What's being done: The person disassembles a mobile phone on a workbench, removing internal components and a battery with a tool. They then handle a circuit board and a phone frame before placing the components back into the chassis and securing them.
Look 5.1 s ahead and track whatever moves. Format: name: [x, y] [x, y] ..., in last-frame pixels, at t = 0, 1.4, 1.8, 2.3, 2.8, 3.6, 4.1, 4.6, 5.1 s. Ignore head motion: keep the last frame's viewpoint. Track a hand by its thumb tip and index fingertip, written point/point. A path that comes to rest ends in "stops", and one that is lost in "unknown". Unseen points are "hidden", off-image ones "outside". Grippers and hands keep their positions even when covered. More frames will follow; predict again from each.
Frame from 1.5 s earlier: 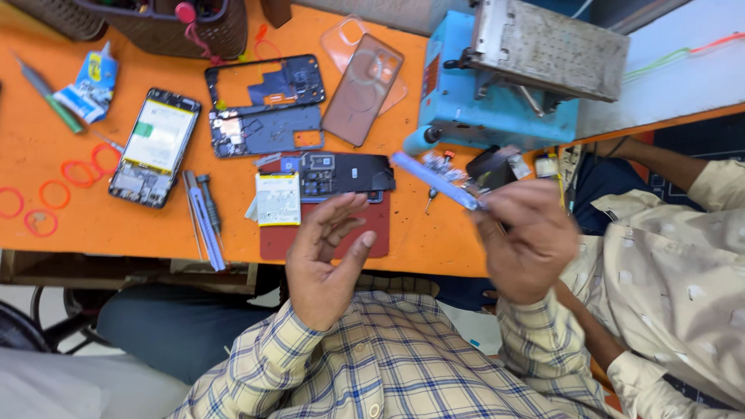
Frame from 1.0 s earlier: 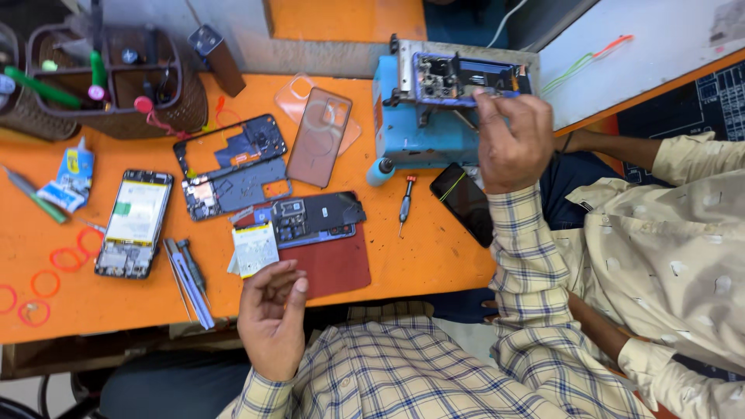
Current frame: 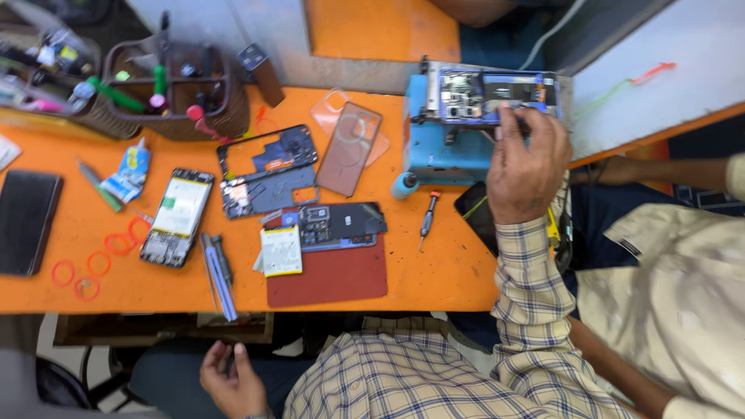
blue phone chassis with exposed cameras: [498, 95] [484, 92] [488, 84] [488, 82] [486, 84] [477, 89] [473, 88] [470, 83] [463, 83]
left hand: [239, 345]/[219, 344] [350, 275]/[344, 250] [451, 155]/[473, 112] [466, 139]/[480, 100] [459, 156]/[475, 118] [361, 274]/[359, 262] [326, 280]/[317, 269] [278, 276]/[258, 262] [219, 273]/[204, 261]
right hand: [500, 132]/[504, 107] [482, 140]/[495, 113] [479, 134]/[497, 102] [484, 131]/[498, 99] [483, 133]/[496, 102] [487, 143]/[485, 112] [492, 155]/[486, 122] [492, 153]/[485, 121] [487, 153]/[481, 117]

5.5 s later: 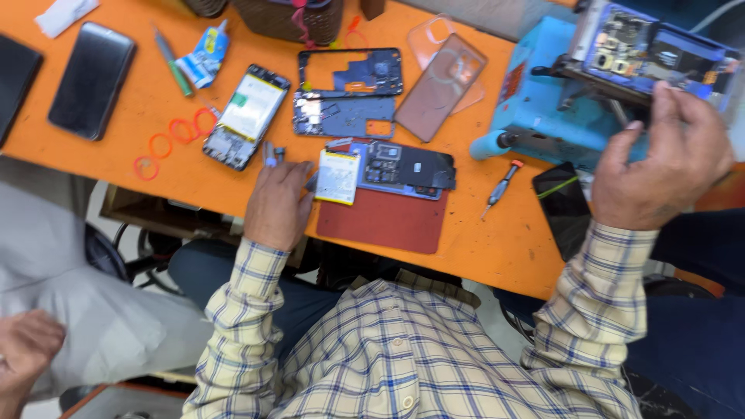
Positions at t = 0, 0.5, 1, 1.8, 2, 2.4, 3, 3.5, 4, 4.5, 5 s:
blue phone chassis with exposed cameras: [663, 56] [668, 72] [663, 77] [673, 78] [675, 78] [678, 71] [695, 68] [695, 61] [696, 58] [691, 61] [684, 58]
small thin metal pry blade: [312, 183] [306, 178] [357, 192] [455, 217] [490, 226] [508, 213] [536, 192] [562, 172] [530, 192] [505, 204] [496, 202]
loose white battery with yellow edges: [336, 177] [334, 176] [333, 170] [350, 154] stops
left hand: [308, 197]/[309, 163] [313, 189]/[311, 161] [306, 179]/[308, 163] [447, 238]/[461, 228] [494, 226]/[510, 221] [644, 301]/[697, 296] outside [579, 177]/[613, 160] [547, 199]/[566, 185] [522, 203]/[530, 203] [514, 201]/[516, 202]
right hand: [643, 145]/[663, 100] [643, 139]/[665, 105] [638, 136]/[663, 104] [645, 138]/[673, 106] [645, 138]/[677, 104] [646, 134]/[679, 100] [649, 133]/[686, 99] [658, 124]/[694, 91] [659, 121]/[696, 85] [653, 122]/[689, 89] [650, 118]/[684, 85]

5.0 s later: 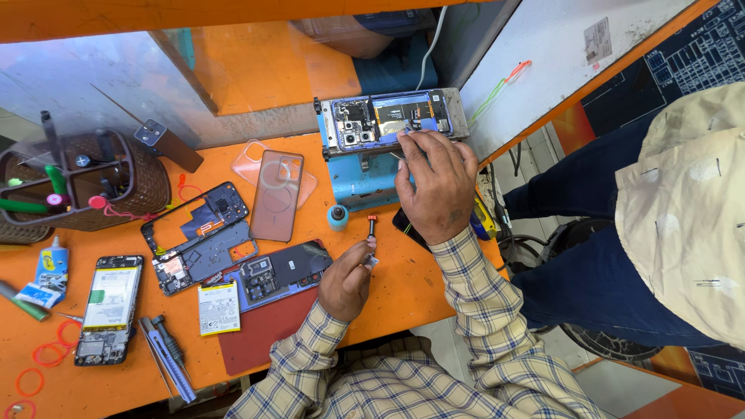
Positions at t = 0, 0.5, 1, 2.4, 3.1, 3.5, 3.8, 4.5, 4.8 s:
blue phone chassis with exposed cameras: [390, 120] [389, 120] [387, 116] [387, 104] [383, 104] [383, 106] [385, 109] stops
small thin metal pry blade: [371, 263] [363, 237] [303, 132] hidden hidden hidden hidden hidden hidden
left hand: [371, 260]/[364, 265] [360, 238]/[352, 243] [312, 136]/[299, 132] [359, 137]/[353, 130] [361, 141]/[353, 127] [346, 131]/[342, 118] [255, 111]/[246, 114] [221, 141]/[205, 149] [224, 206]/[218, 187]
right hand: [403, 161]/[403, 134] [400, 162]/[403, 135] [402, 158]/[402, 130] [398, 154]/[400, 122] [395, 153]/[397, 121] [394, 153]/[396, 122] [393, 152]/[396, 126] [391, 153]/[395, 128] [385, 157]/[389, 130]

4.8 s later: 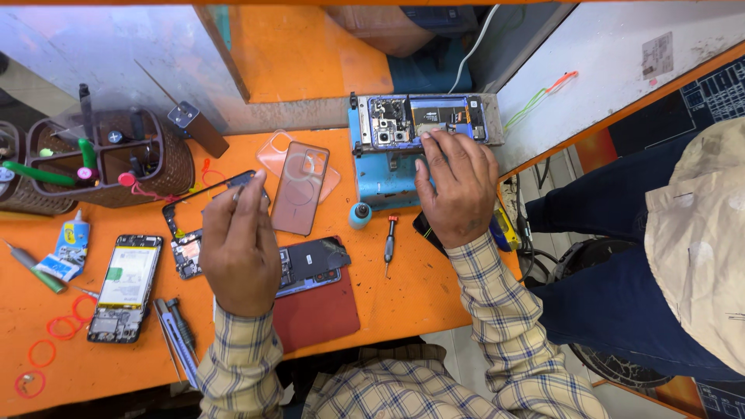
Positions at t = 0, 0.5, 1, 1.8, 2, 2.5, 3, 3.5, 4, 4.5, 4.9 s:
blue phone chassis with exposed cameras: [427, 120] [404, 203] [296, 351] [264, 341] [264, 340] [265, 342] [266, 345] [266, 348] [271, 353] [280, 355] [281, 354]
left hand: [262, 201]/[258, 182] [213, 344]/[203, 320] [218, 392]/[212, 375] [240, 358]/[230, 344] [242, 356]/[231, 341] [244, 359]/[236, 343] [237, 354]/[239, 342] [244, 360]/[248, 345] [251, 360]/[253, 347] [253, 370]/[257, 352] [255, 369]/[258, 353]
right hand: [420, 163]/[427, 137] [410, 224]/[411, 220] [310, 354]/[303, 344] [287, 352]/[266, 322] [287, 352]/[267, 323] [286, 352]/[266, 325] [286, 352]/[268, 331] [279, 361]/[266, 344] [283, 361]/[269, 347] stops

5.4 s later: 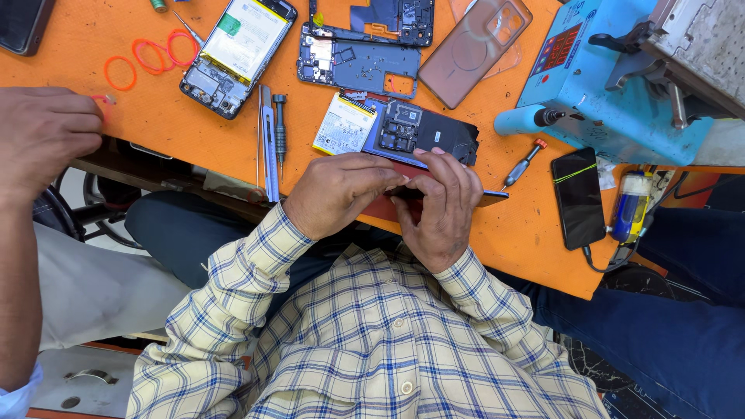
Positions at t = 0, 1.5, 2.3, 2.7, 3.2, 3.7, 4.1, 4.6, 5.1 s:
right hand: [397, 196]/[414, 180] [402, 192]/[412, 182] [401, 194]/[410, 185] [402, 193]/[410, 186] [401, 190]/[409, 187] [399, 189]/[410, 186] [400, 193]/[412, 181] [396, 199]/[429, 185] [397, 194]/[422, 190]

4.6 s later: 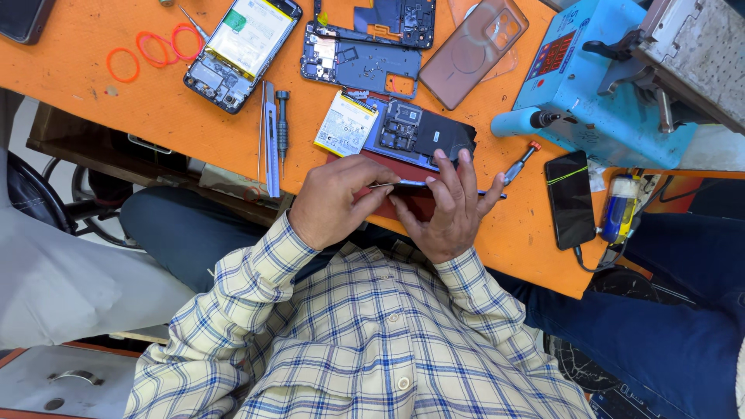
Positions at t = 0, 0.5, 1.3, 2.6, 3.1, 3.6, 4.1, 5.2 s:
right hand: [395, 197]/[430, 184] [397, 192]/[422, 188] [398, 188]/[412, 187] [409, 188]/[416, 182] [410, 188]/[415, 184] [410, 190]/[415, 185] [401, 190]/[409, 186] [408, 188]/[412, 186]

